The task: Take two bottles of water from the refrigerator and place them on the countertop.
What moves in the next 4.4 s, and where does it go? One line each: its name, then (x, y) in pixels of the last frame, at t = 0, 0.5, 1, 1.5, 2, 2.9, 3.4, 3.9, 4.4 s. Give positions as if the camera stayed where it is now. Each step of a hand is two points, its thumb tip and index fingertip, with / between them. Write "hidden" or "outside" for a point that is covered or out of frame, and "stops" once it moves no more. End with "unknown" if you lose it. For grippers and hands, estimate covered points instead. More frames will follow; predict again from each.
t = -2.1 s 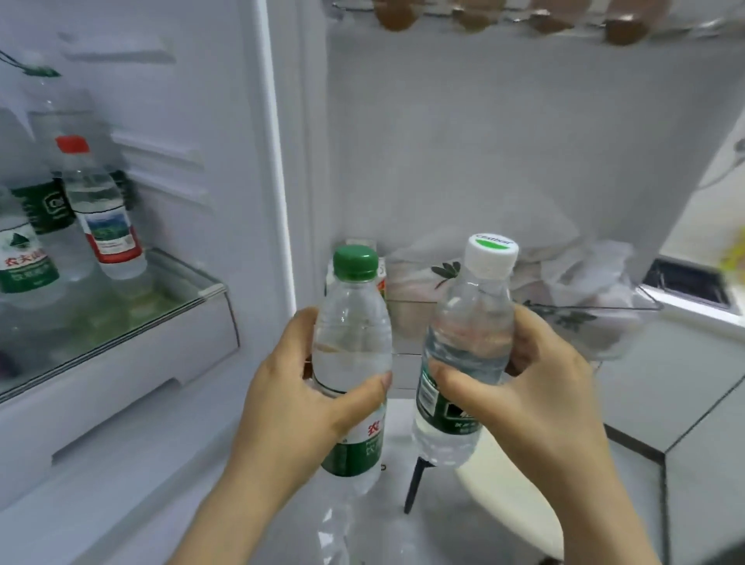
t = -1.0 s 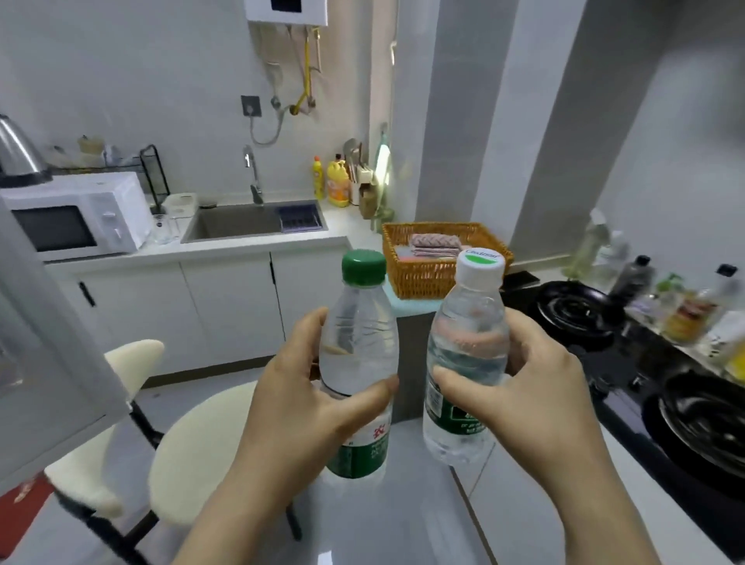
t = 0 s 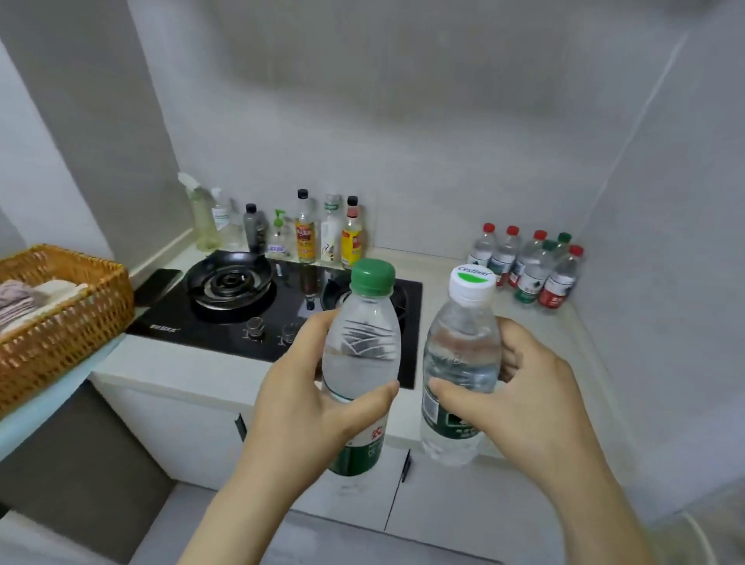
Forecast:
green-capped water bottle: (361, 373) (574, 254) (550, 218) (511, 191) (519, 203) (518, 234) (511, 235) (507, 236) (503, 235)
white-capped water bottle with dark green label: (461, 366) (597, 280) (582, 248) (549, 226) (555, 227) (554, 253) (550, 253) (543, 253) (525, 253)
left hand: (390, 395)/(371, 333) (532, 308)/(517, 262) (532, 274)/(519, 241) (506, 244)/(498, 221) (509, 252)/(501, 230) (507, 268)/(498, 252) (503, 266)/(491, 252) (502, 265)/(490, 249) (497, 264)/(485, 250)
right hand: (429, 394)/(449, 336) (560, 306)/(575, 268) (556, 274)/(571, 250) (530, 252)/(545, 234) (539, 249)/(551, 233) (540, 273)/(551, 262) (535, 276)/(547, 263) (527, 275)/(537, 261) (511, 265)/(524, 259)

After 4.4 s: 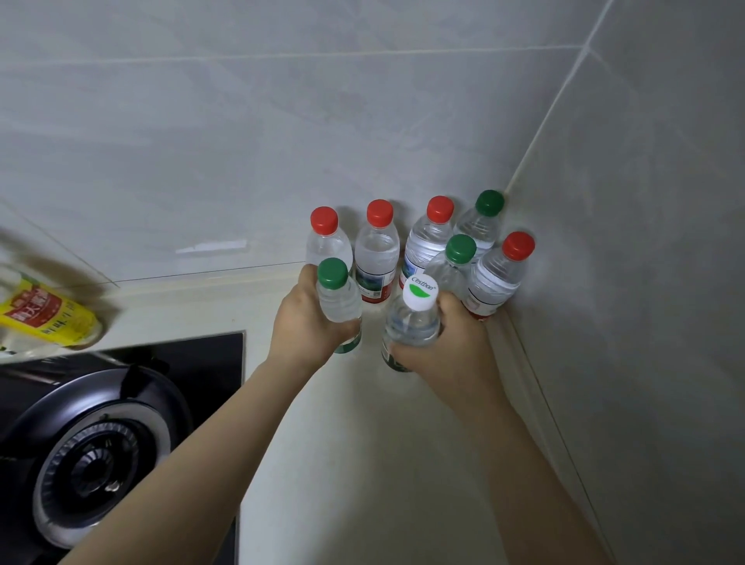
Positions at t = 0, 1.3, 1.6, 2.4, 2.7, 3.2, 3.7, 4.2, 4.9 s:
green-capped water bottle: (340, 306) (338, 305) (339, 307) (335, 307) (326, 328) (326, 328) (326, 328) (326, 328) hidden
white-capped water bottle with dark green label: (411, 324) (385, 295) (386, 295) (385, 297) (381, 307) (381, 307) (381, 307) hidden hidden
left hand: (360, 310)/(330, 277) (356, 310)/(329, 278) (356, 312)/(327, 284) (354, 330)/(319, 296) (326, 358)/(304, 311) (175, 487)/(153, 398) outside unknown
right hand: (385, 336)/(413, 300) (372, 310)/(394, 275) (371, 309)/(395, 281) (378, 315)/(411, 278) (397, 341)/(405, 311) (310, 449)/(291, 386) outside unknown

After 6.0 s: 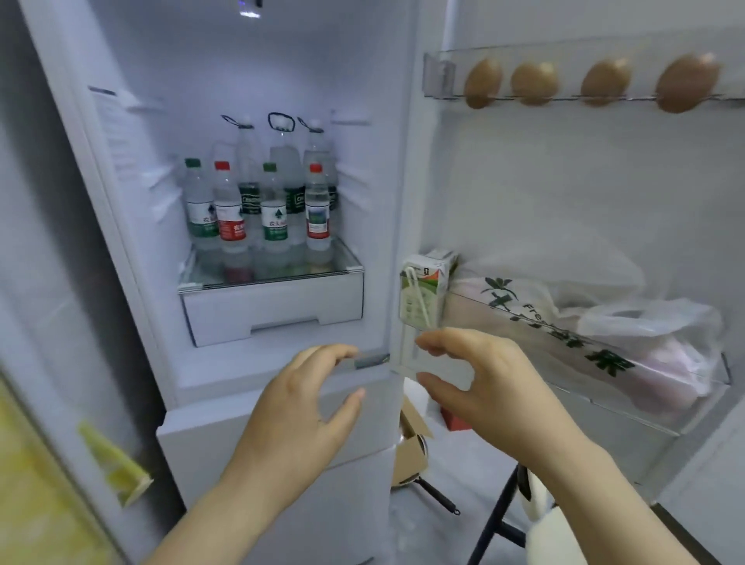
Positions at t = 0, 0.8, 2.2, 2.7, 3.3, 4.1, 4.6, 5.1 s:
left hand: (364, 387)/(366, 347) (255, 282)/(255, 257) (271, 221)/(261, 201) (283, 217)/(259, 189) (287, 220)/(265, 204) (287, 215)/(274, 196) (285, 224)/(271, 199) (280, 237)/(264, 206)
right hand: (416, 376)/(409, 339) (294, 272)/(292, 252) (312, 229)/(312, 216) (315, 225)/(321, 209) (303, 227)/(319, 209) (302, 233)/(316, 213) (296, 224)/(311, 204) (294, 239)/(313, 216)

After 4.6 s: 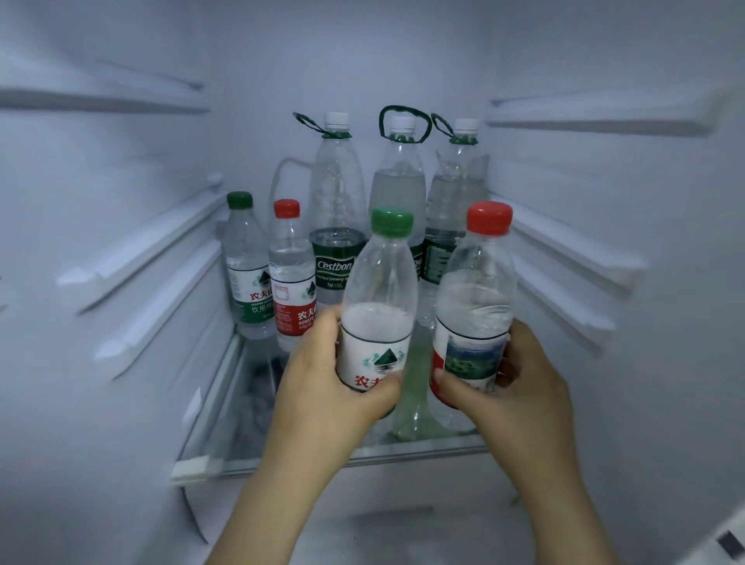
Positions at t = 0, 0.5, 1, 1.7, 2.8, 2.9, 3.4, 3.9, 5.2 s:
green-capped water bottle, partly full: (377, 326) (374, 413) outside hidden hidden hidden hidden hidden hidden
red-capped water bottle with landscape label: (471, 319) (532, 420) hidden hidden hidden hidden hidden hidden hidden
left hand: (408, 378)/(379, 319) (411, 510)/(374, 417) outside unknown
right hand: (432, 376)/(467, 324) (458, 518)/(519, 435) unknown

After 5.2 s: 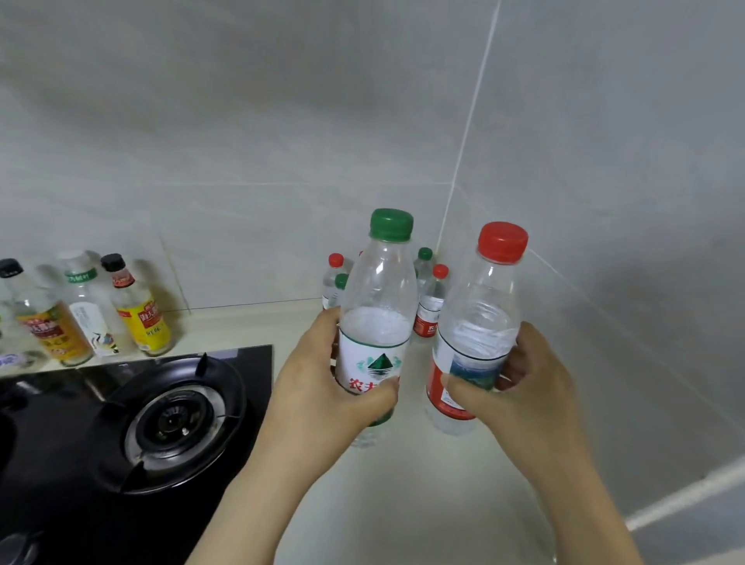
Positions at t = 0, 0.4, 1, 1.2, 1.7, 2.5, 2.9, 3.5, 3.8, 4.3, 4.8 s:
green-capped water bottle, partly full: (375, 326) (406, 284) (413, 296) (411, 304) (412, 324) (414, 328) stops
red-capped water bottle with landscape label: (475, 330) (482, 279) (474, 289) (469, 298) (462, 317) (457, 325) (448, 318) (445, 321) stops
left hand: (402, 383)/(382, 330) (424, 332)/(404, 284) (426, 330)/(410, 294) (424, 335)/(407, 301) (421, 347)/(403, 324) (424, 345)/(404, 324) (422, 346)/(403, 325) (419, 349)/(403, 328) (419, 350)/(402, 328) (413, 355)/(396, 337) (392, 356)/(383, 326)
right hand: (441, 384)/(474, 339) (460, 323)/(478, 288) (455, 318)/(471, 295) (451, 326)/(467, 307) (442, 343)/(461, 325) (439, 347)/(459, 333) (431, 337)/(449, 324) (425, 338)/(447, 324) (426, 340)/(449, 323) (442, 355)/(452, 336) (437, 350)/(435, 333)

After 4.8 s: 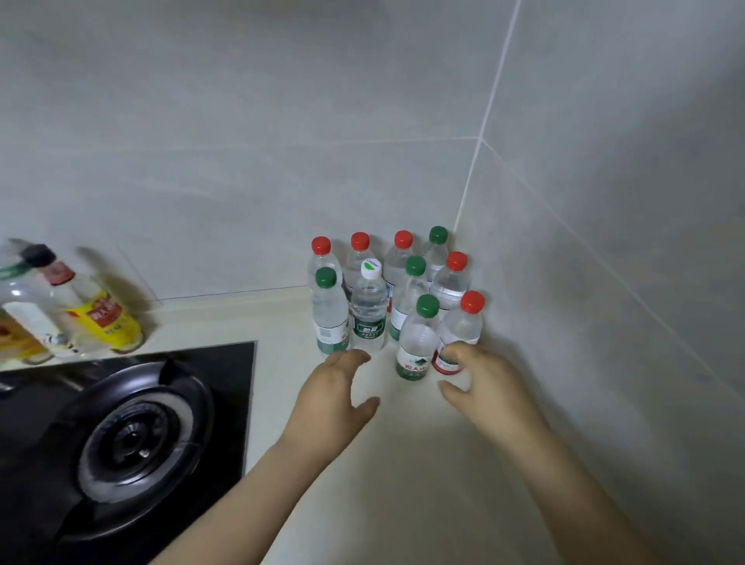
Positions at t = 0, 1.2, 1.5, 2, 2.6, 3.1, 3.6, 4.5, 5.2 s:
left hand: (380, 392)/(371, 348) outside unknown
right hand: (442, 385)/(441, 357) outside unknown

